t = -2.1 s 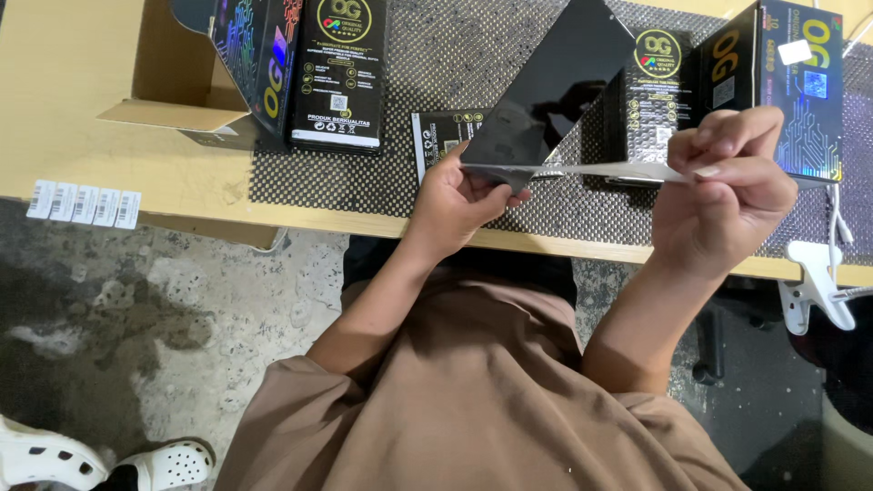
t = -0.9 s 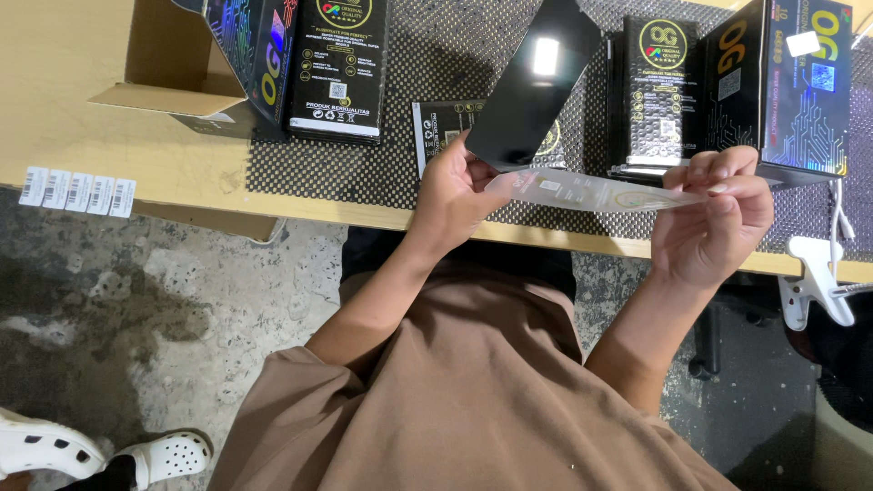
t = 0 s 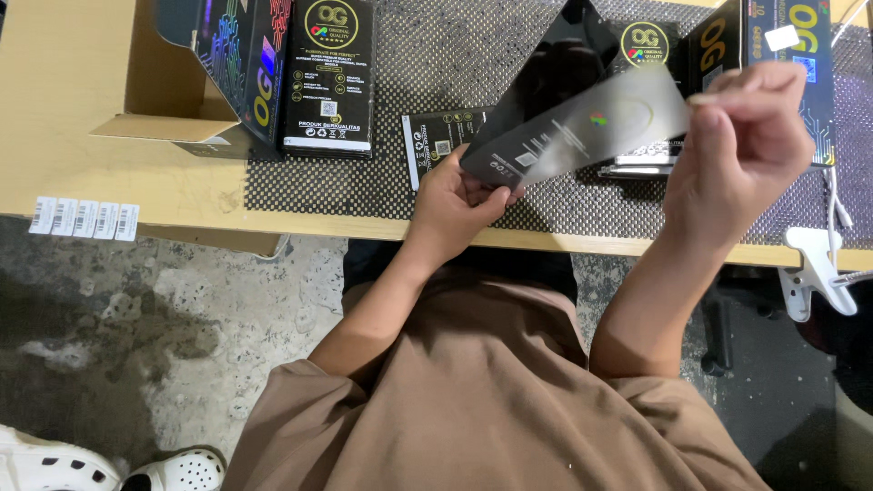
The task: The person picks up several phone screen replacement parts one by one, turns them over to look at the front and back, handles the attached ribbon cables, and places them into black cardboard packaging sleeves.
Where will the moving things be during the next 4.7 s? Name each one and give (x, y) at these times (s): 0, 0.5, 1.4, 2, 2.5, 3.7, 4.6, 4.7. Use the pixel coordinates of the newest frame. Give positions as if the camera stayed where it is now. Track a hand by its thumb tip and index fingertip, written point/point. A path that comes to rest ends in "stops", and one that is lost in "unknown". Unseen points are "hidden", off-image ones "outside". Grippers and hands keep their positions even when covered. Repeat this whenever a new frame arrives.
phone screen with orange ribbon cable: (539, 85) (539, 96) (544, 92) (556, 95) (559, 99) (557, 106) (461, 97) (455, 97)
clear printed protective film: (584, 125) (541, 96) (547, 92) (556, 95) (559, 99) (557, 106) hidden hidden
left hand: (509, 192)/(503, 164) (504, 193)/(501, 155) (514, 196)/(504, 165) (516, 193)/(505, 154) (504, 177)/(499, 142) (483, 162)/(497, 137) (446, 163)/(460, 124) (454, 171)/(461, 126)
right hand: (702, 94)/(706, 106) (690, 90)/(682, 109) (624, 87)/(619, 25) (534, 154)/(539, 137) (534, 164)/(543, 148) (535, 166)/(542, 147) (470, 213)/(493, 157) (468, 228)/(465, 196)

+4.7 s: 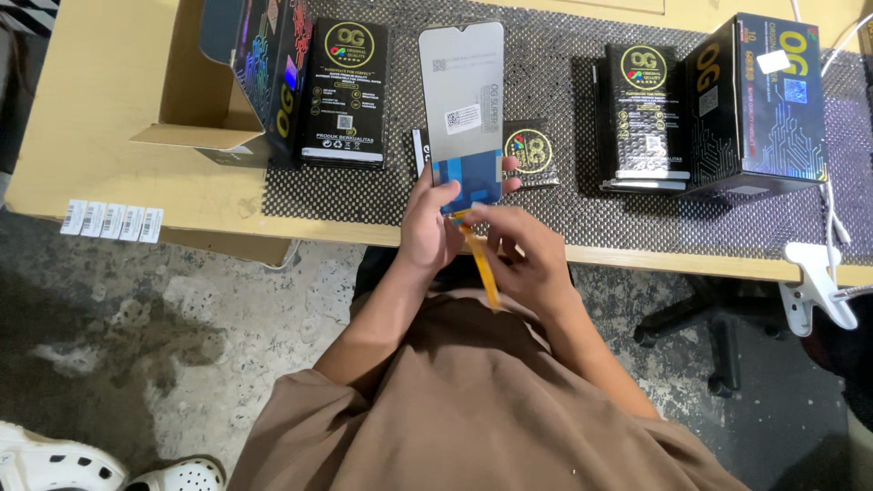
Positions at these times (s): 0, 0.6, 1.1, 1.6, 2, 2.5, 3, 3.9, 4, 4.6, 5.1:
phone screen with orange ribbon cable: (464, 116) (475, 115) (455, 113) (458, 115) (464, 112) (476, 120) (506, 139) (500, 135) (499, 136) (508, 147) (500, 140)
small white barcode sticker: (150, 225) (150, 225) (150, 225) (150, 225) (123, 210) (396, 242) (522, 128) (503, 114) (502, 116) (504, 125) (496, 115)
left hand: (462, 184)/(470, 142) (464, 211)/(462, 147) (473, 202)/(469, 117) (464, 198)/(474, 126) (466, 198)/(474, 123) (466, 211)/(481, 149) (480, 193)/(484, 158) (481, 185)/(494, 165) (478, 187)/(492, 163) (478, 192)/(492, 159) (481, 190)/(508, 160)
right hand: (475, 238)/(473, 208) (515, 295)/(505, 290) (216, 350)/(182, 292) (127, 280)/(128, 232) (145, 268)/(95, 227) (397, 297)/(375, 256) (519, 128)/(535, 102) (488, 117)/(526, 79) (489, 122)/(553, 71) (513, 126)/(604, 58) (541, 214)/(562, 196)

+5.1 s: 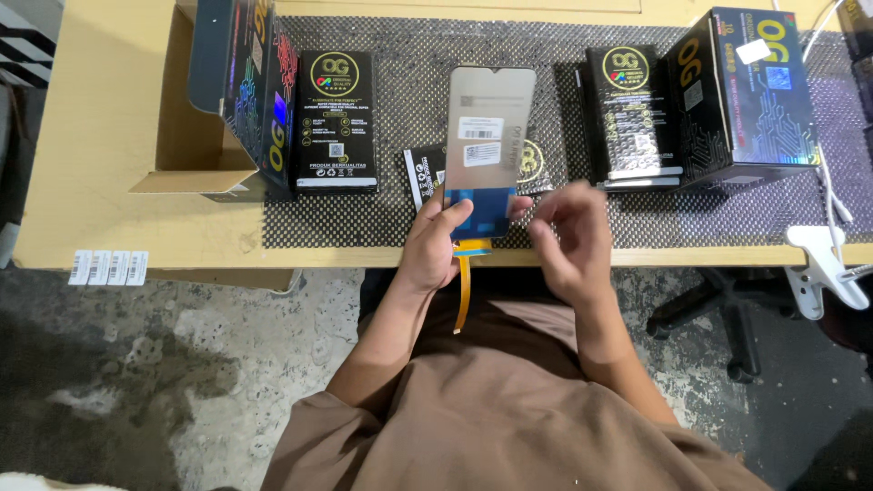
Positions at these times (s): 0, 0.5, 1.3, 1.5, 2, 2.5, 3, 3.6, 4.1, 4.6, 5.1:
phone screen with orange ribbon cable: (486, 153) (488, 152) (621, 203) (646, 203) (704, 198) (652, 199) hidden hidden hidden hidden hidden
black cardboard OG sleeve: (434, 175) (434, 175) (434, 175) (434, 175) (512, 218) (548, 232) (553, 230) (589, 171) (629, 131) (633, 105) (633, 105)
clear printed protective film: hidden hidden (621, 203) (646, 203) (704, 198) (652, 199) hidden hidden hidden hidden hidden
left hand: (471, 203)/(495, 171) (460, 220)/(491, 172) (577, 280)/(586, 188) (520, 201)/(503, 134) (529, 266)/(536, 178) (555, 281)/(565, 174) (567, 277)/(567, 173) (561, 220)/(536, 139) (597, 193)/(598, 143) (565, 194)/(572, 150) (344, 227)/(360, 174)
right hand: (533, 221)/(552, 202) (561, 320)/(529, 295) (597, 246)/(603, 219) (621, 235)/(636, 210) (679, 232)/(699, 222) (635, 233)/(634, 214) (615, 246)/(624, 209) (599, 234)/(603, 193) (650, 193)/(672, 162) (612, 200)/(634, 163) (609, 197)/(637, 156)

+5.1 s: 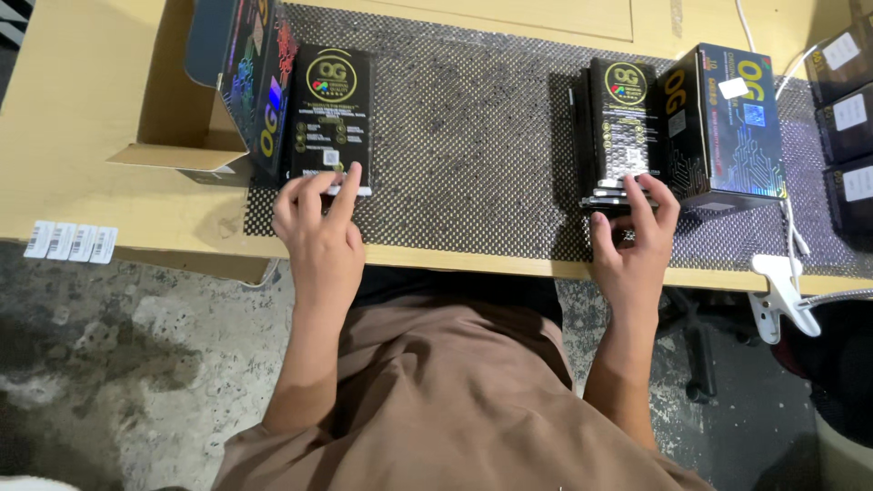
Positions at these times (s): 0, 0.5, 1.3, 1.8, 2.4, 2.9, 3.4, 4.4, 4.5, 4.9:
black cardboard OG sleeve: (330, 120) (422, 196) (522, 216) (515, 224) (501, 190) (429, 180) stops
phone screen with orange ribbon cable: hidden hidden hidden hidden (641, 223) (568, 254) (554, 117) (498, 112) stops
left hand: (335, 221)/(358, 168) (395, 243)/(403, 252) (495, 241)/(496, 162) (484, 240)/(496, 175) (472, 227)/(476, 154) (489, 236)/(530, 217) (525, 164)/(520, 198) (502, 154)/(490, 99) (501, 153)/(488, 96) (503, 149)/(502, 109)
right hand: (601, 213)/(631, 176) (583, 275)/(551, 210) (605, 258)/(612, 224) (590, 243)/(575, 235) (691, 248)/(681, 259) (623, 227)/(618, 241) (530, 188)/(540, 146) (489, 216)/(490, 210) (487, 215)/(487, 210) (497, 215)/(498, 218)

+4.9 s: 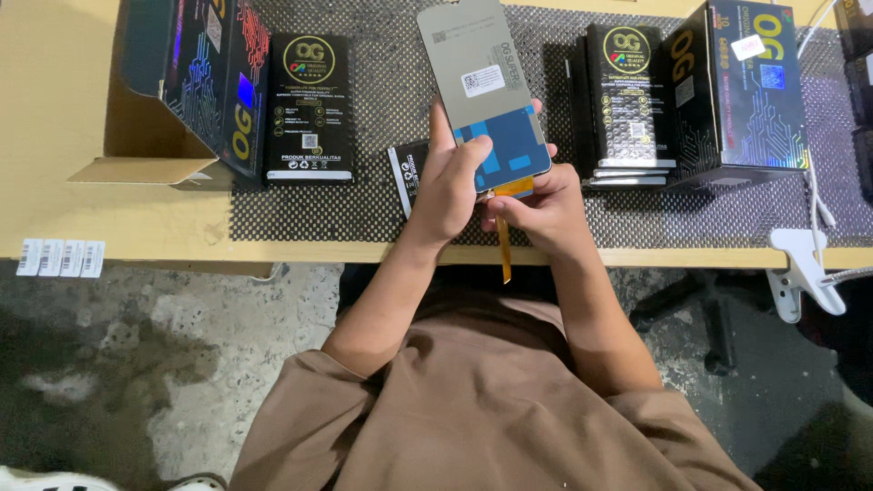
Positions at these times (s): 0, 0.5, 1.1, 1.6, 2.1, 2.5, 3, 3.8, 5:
phone screen with orange ribbon cable: (484, 91) (483, 92) (485, 94) (480, 95) (472, 93) (470, 91) (466, 90) (475, 101) (524, 126)
left hand: (488, 133)/(486, 88) (491, 140)/(488, 87) (485, 145)/(486, 86) (482, 144)/(480, 86) (475, 140)/(472, 86) (473, 136)/(470, 85) (468, 129)/(463, 79) (478, 143)/(478, 91) (504, 241)/(525, 147)
right hand: (489, 202)/(490, 205) (489, 201)/(491, 205) (510, 200)/(483, 210) (523, 189)/(496, 210) (486, 216)/(472, 220) (489, 255)/(475, 263) (514, 300)/(498, 297) (499, 259)/(500, 245) (550, 207)/(551, 148)

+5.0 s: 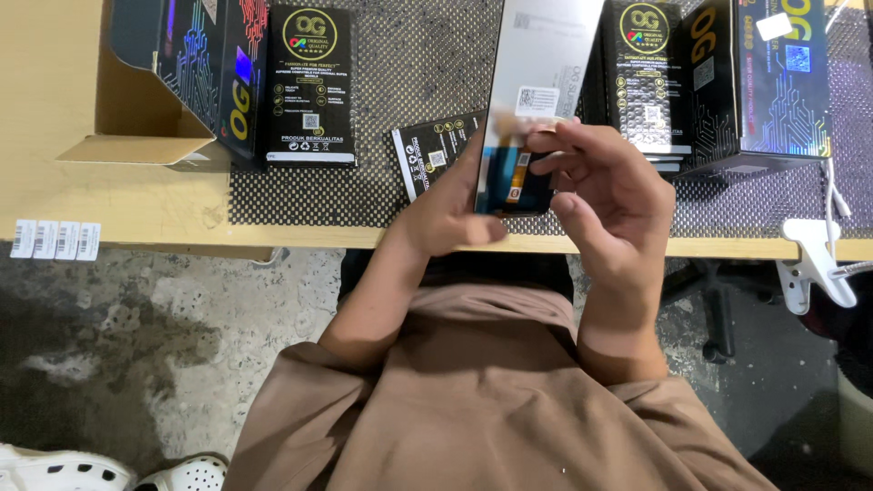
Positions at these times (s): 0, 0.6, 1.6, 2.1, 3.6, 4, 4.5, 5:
phone screen with orange ribbon cable: (535, 104) (542, 86) (547, 106) (524, 83) (520, 94) (540, 102) (537, 108) (532, 104)
clear printed protective film: hidden (542, 86) (549, 106) (493, 185) (525, 206) (550, 179) (562, 176) (589, 204)
left hand: (510, 226)/(534, 127) (528, 173)/(501, 97) (513, 211)/(513, 176) (504, 198)/(494, 166) (485, 186)/(497, 159) (487, 193)/(484, 139) (506, 206)/(486, 136) (509, 207)/(484, 126)
right hand: (560, 191)/(563, 127) (538, 166)/(557, 91) (639, 13)/(635, 20) (500, 249)/(500, 256) (596, 204)/(595, 232) (661, 190)/(650, 176) (693, 162)/(689, 166) (706, 181)/(708, 183)

